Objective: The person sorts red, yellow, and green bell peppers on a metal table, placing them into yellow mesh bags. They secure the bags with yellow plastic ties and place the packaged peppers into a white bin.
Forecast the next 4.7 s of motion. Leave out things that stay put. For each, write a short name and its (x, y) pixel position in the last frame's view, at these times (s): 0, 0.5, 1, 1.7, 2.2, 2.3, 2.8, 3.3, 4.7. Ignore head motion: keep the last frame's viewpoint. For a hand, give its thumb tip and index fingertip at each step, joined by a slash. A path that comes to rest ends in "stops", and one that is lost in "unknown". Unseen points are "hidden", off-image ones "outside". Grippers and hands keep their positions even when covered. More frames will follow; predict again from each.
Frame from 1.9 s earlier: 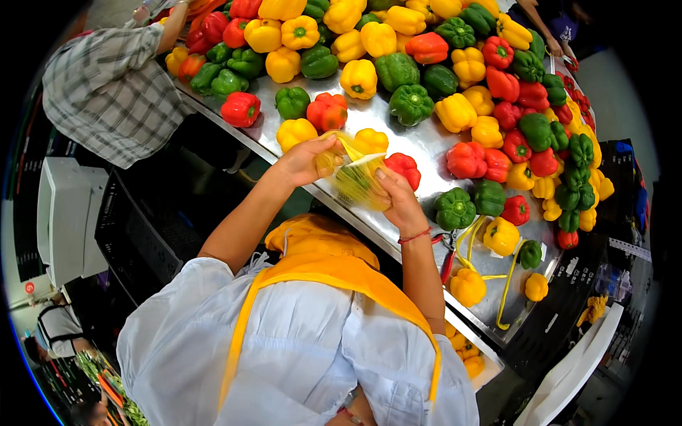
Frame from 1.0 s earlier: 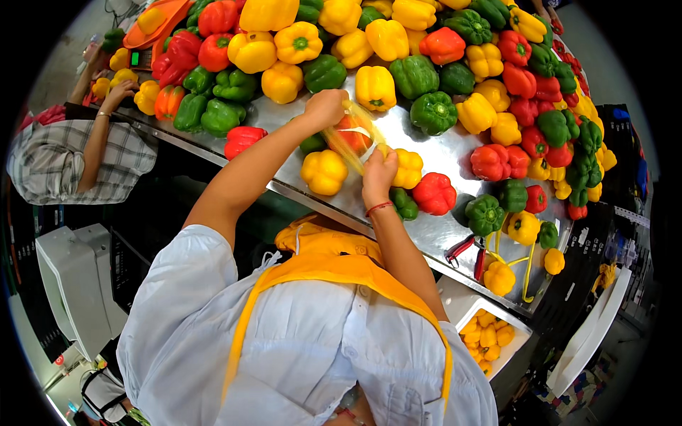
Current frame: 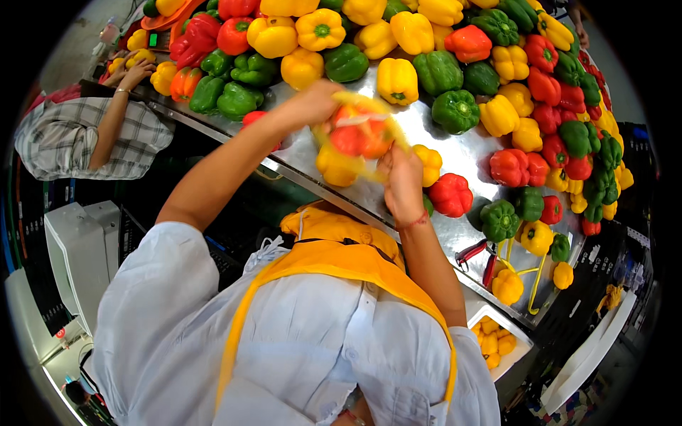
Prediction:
yellow mesh bag: (361, 134) (331, 169) (334, 167) (347, 166) (325, 120) (318, 107) (331, 110) (342, 119) (496, 233)
red-orange bell pepper: (360, 133) (328, 167) (326, 170) (338, 165) (310, 116) (303, 102) (325, 105) (337, 114) outside
yellow bell pepper: (337, 166) hidden hidden hidden (340, 142) (332, 128) hidden hidden (452, 292)
green bell pepper: (325, 122) (325, 122) (325, 122) (325, 122) hidden hidden hidden hidden (549, 208)
left hand: (341, 106)/(345, 112) (311, 148)/(320, 142) (310, 158)/(321, 150) (327, 152)/(332, 153) (297, 100)/(311, 96) (293, 84)/(306, 79) (300, 99)/(308, 99) (302, 98)/(306, 109) (456, 178)/(398, 96)
right hand: (392, 141)/(387, 143) (363, 158)/(359, 161) (365, 155)/(365, 151) (373, 154)/(367, 166) (360, 108)/(356, 125) (353, 98)/(349, 113) (357, 104)/(350, 109) (351, 106)/(347, 106) (559, 214)/(572, 217)

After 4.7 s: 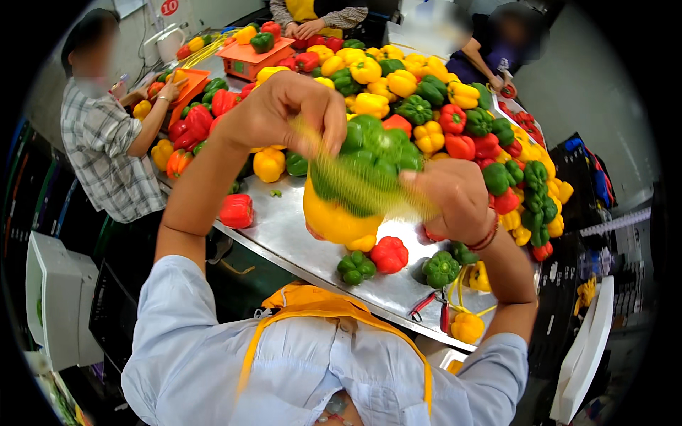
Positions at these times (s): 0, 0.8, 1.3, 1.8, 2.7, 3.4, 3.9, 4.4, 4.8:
yellow mesh bag: (357, 190) (505, 299) (514, 309) (510, 318) (485, 315) (469, 237) (512, 193) (506, 210) (529, 218)
red-orange bell pepper: (317, 231) hidden hidden (485, 357) (472, 343) (430, 273) (493, 245) (476, 249) (500, 263)
yellow bell pepper: (339, 216) (475, 322) (495, 336) (486, 345) (473, 329) (449, 258) (503, 222) (494, 224) (516, 244)
green bell pepper: (368, 162) (511, 313) (528, 326) (521, 338) (501, 319) (481, 232) (522, 182) (529, 194) (541, 211)
left hand: (315, 154)/(301, 139) (508, 284)/(517, 274) (512, 268)/(525, 271) (537, 291)/(561, 255) (553, 276)/(540, 287) (474, 185)/(481, 211) (461, 302)/(473, 282) (451, 113)/(453, 102) (481, 276)/(484, 239)
right hand: (417, 188)/(405, 173) (513, 311)/(534, 287) (515, 312)/(539, 259) (544, 276)/(548, 265) (539, 290)/(551, 263) (585, 171)/(591, 171) (571, 81)/(580, 83) (603, 137)/(609, 136) (592, 125)/(598, 122)

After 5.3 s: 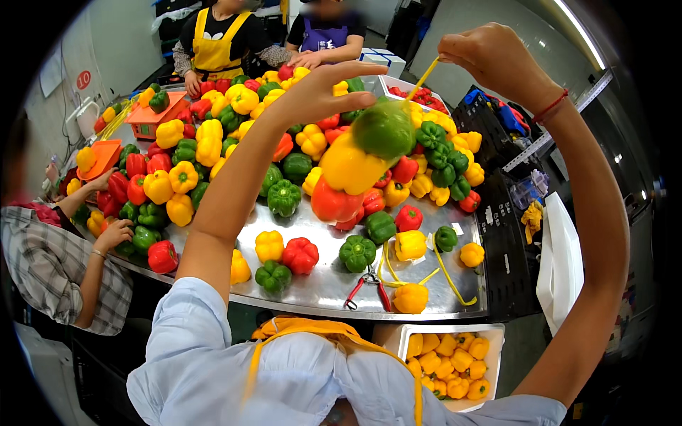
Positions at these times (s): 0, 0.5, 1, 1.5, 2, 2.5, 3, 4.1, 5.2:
yellow mesh bag: (360, 160) (369, 191) (362, 194) (348, 204) (374, 185) (475, 154) (421, 198) (344, 271) (349, 280)
red-orange bell pepper: (337, 200) (347, 232) (351, 236) (334, 249) (363, 223) (383, 256) (400, 287) (345, 295) (333, 297)
yellow bell pepper: (354, 165) (366, 198) (359, 198) (343, 210) (370, 189) (460, 163) (420, 196) (340, 276) (345, 284)
green bell pepper: (384, 130) (388, 159) (381, 163) (367, 172) (389, 150) (485, 141) (450, 117) (350, 258) (362, 262)
left hand: (367, 99)/(379, 72) (394, 138)/(412, 133) (403, 142)/(399, 142) (391, 155)/(381, 154) (407, 135)/(396, 129) (493, 118)/(488, 116) (435, 61)/(437, 63) (343, 246)/(339, 246) (360, 249)/(357, 247)
right hand: (443, 55)/(449, 51) (429, 56)/(433, 49) (451, 83)/(451, 80) (462, 106)/(465, 102) (482, 146)/(480, 145) (483, 176)/(467, 172) (483, 140)/(474, 139) (367, 241)/(369, 240) (369, 255)/(369, 254)

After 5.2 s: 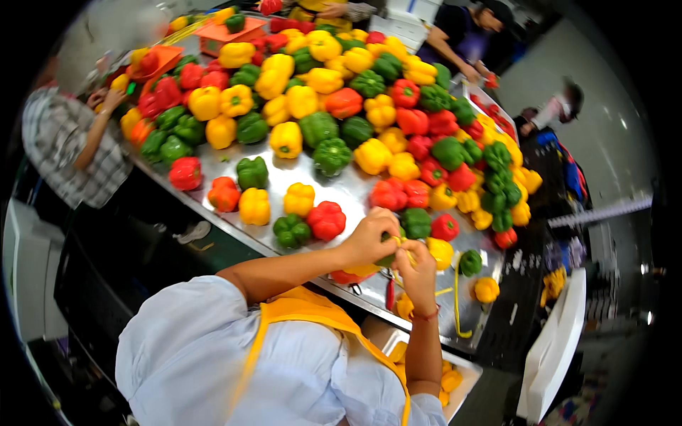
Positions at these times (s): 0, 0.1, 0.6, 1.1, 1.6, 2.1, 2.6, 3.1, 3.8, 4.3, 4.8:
yellow mesh bag: (368, 266) (362, 265) (359, 259) (362, 257) (380, 257) (373, 258) (366, 259) (367, 257) (373, 257) (371, 258) (394, 205)
red-orange bell pepper: (345, 277) (343, 276) (342, 270) (345, 270) (355, 271) (353, 270) (352, 272) (352, 273) (351, 276) (350, 274) (374, 254)
yellow bell pepper: (362, 269) (359, 269) (356, 260) (360, 258) (370, 261) (363, 258) (357, 258) (356, 257) (361, 260) (359, 259) (391, 204)
green bell pepper: (388, 253) (385, 251) (378, 247) (380, 243) (389, 241) (384, 235) (372, 238) (370, 238) (376, 238) (380, 241) (416, 156)
left hand: (392, 239)/(389, 236) (394, 241)/(391, 239) (395, 236)/(392, 234) (397, 226)/(395, 224) (392, 228)/(392, 225) (384, 218)/(383, 215) (376, 218)/(378, 217) (371, 225)/(376, 219) (376, 229)/(379, 223) (380, 232)/(388, 226) (367, 175)/(398, 180)
right hand: (398, 249)/(398, 248) (397, 249)/(398, 248) (401, 233)/(403, 231) (401, 227)/(405, 225) (397, 230)/(400, 231) (392, 228)/(400, 225) (391, 219)/(398, 221) (392, 222)/(399, 221) (400, 213)/(397, 216) (411, 201)/(406, 208) (450, 85)/(446, 79)

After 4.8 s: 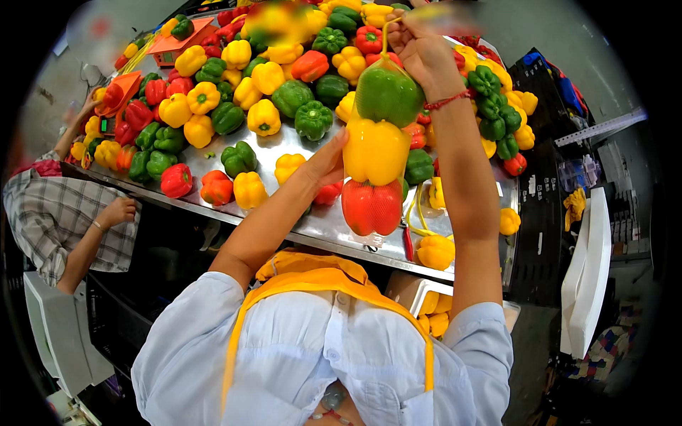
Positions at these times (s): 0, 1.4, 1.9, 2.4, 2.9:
yellow mesh bag: (377, 149) (239, 75) (230, 31) (238, 29) (247, 23)
red-orange bell pepper: (372, 207) (253, 106) (235, 43) (224, 38) hidden
yellow bell pepper: (376, 150) (248, 72) (226, 26) hidden hidden
green bell pepper: (389, 94) (247, 49) (225, 16) hidden hidden
left hand: (341, 126)/(380, 125) (226, 68)/(253, 68) (222, 23)/(226, 29) (214, 24)/(217, 29) (268, 59)/(272, 65)
right hand: (402, 14)/(396, 10) (287, 72)/(282, 75) (396, 174)/(384, 171) (425, 242)/(426, 240) (474, 241)/(477, 243)

